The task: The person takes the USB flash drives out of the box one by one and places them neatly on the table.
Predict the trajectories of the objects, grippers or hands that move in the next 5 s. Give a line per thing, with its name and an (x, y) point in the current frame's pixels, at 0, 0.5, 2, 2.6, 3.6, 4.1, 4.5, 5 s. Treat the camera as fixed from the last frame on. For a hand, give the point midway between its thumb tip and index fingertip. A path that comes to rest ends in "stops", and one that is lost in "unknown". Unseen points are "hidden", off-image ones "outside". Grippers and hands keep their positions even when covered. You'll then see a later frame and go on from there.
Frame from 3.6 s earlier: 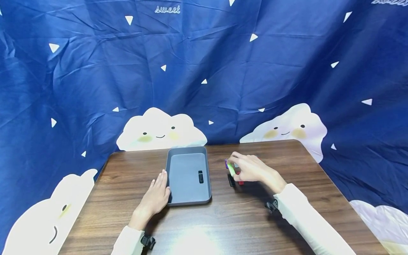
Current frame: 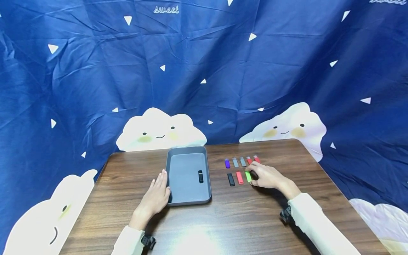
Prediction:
right hand: (253, 176) (251, 173) (229, 166) (216, 164) (205, 167) (205, 172) (204, 174) (205, 176)

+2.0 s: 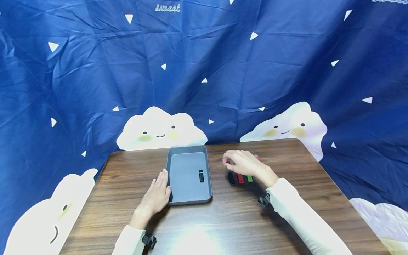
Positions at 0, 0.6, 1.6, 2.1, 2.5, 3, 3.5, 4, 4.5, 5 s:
right hand: (230, 165) (216, 163) (205, 166) (206, 171) (205, 173) (205, 176) (206, 177) (205, 176) (205, 174) (206, 171)

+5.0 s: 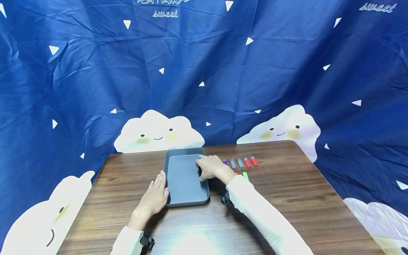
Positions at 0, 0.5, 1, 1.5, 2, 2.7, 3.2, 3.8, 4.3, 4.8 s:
black USB flash drive: (200, 171) (205, 169) (212, 168) (221, 167) (230, 166) (240, 167) (248, 167) (255, 173) (255, 176) (254, 176)
right hand: (203, 173) (208, 170) (215, 167) (223, 166) (233, 166) (242, 166) (251, 167) (258, 172) (258, 175) (256, 176)

